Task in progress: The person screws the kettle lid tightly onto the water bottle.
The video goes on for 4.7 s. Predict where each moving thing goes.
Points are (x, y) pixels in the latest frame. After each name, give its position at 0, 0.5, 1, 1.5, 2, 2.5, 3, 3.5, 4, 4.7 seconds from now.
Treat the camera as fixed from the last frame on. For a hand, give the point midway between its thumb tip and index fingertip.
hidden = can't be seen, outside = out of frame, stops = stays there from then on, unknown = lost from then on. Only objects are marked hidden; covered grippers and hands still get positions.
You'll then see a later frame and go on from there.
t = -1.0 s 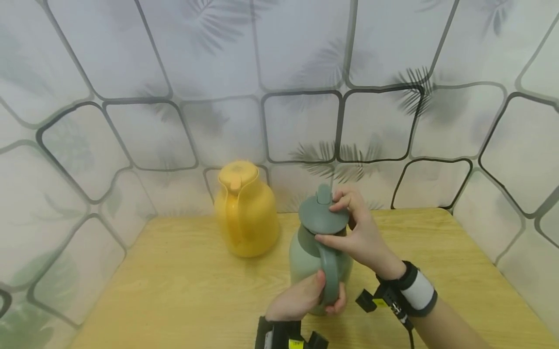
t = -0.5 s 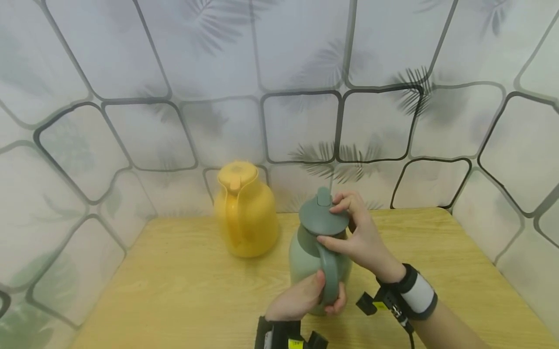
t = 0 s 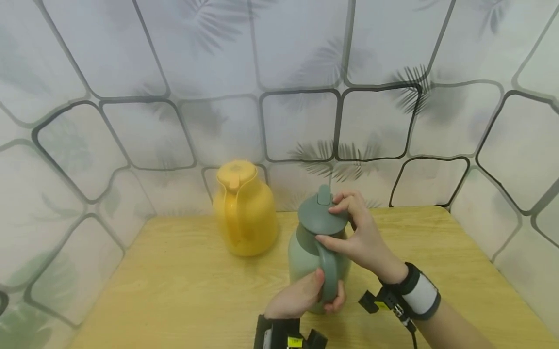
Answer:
right hand: (325, 226) (329, 222) (326, 217) (322, 217) (321, 220) (318, 221) (314, 221) (314, 221) (314, 220) (316, 217)

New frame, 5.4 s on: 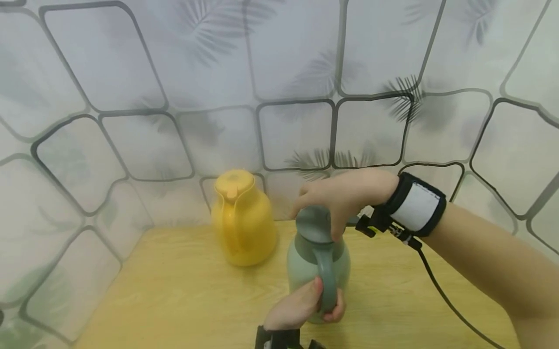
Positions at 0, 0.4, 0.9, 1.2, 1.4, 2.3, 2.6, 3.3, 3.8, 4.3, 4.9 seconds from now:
right hand: (314, 231) (313, 228) (309, 227) (309, 228) (309, 228) (308, 219) (309, 214) (319, 234) (314, 234) (310, 231) (308, 228)

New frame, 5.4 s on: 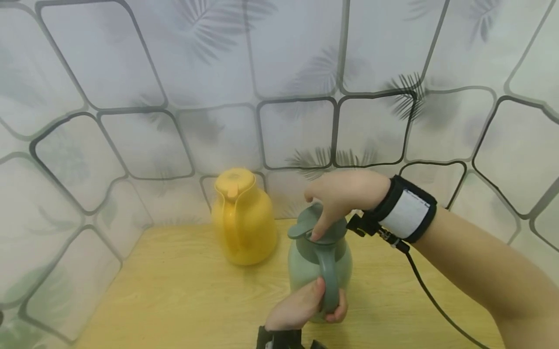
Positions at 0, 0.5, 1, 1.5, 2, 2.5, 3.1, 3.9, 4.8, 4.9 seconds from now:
right hand: (311, 223) (317, 233) (314, 231) (313, 231) (312, 225) (311, 218) (312, 231) (311, 233) (308, 228) (308, 228)

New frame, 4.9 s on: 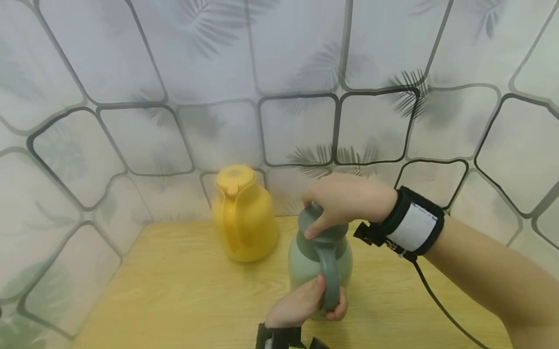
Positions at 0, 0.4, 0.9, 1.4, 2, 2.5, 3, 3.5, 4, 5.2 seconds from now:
right hand: (309, 226) (308, 221) (316, 228) (320, 228) (316, 229) (320, 230) (321, 229) (320, 229) stops

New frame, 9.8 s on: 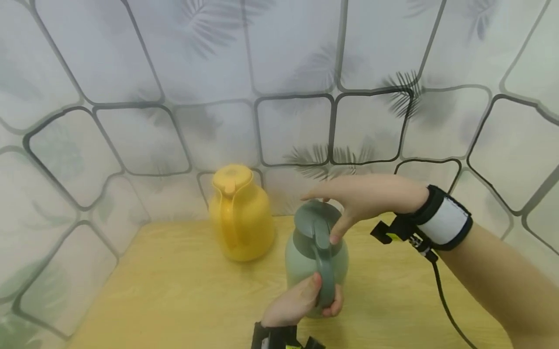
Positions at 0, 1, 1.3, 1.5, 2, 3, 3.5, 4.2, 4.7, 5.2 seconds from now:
grey-green kettle lid with lever: (318, 219) (318, 221) (318, 221) (318, 221) (317, 220) (290, 224) (243, 232) (196, 239) (203, 242) (202, 245)
green thermos kettle with handle: (317, 262) (317, 261) (318, 262) (317, 263) (317, 263) (293, 268) (253, 278) (216, 282) (219, 284) (220, 285)
left hand: (323, 289) (326, 289) (329, 290) (329, 290) (328, 292) (291, 299) (247, 311) (197, 311) (201, 313) (202, 313)
right hand: (316, 219) (345, 242) (342, 258) (338, 264) (336, 264) (314, 271) (276, 278) (238, 285) stops

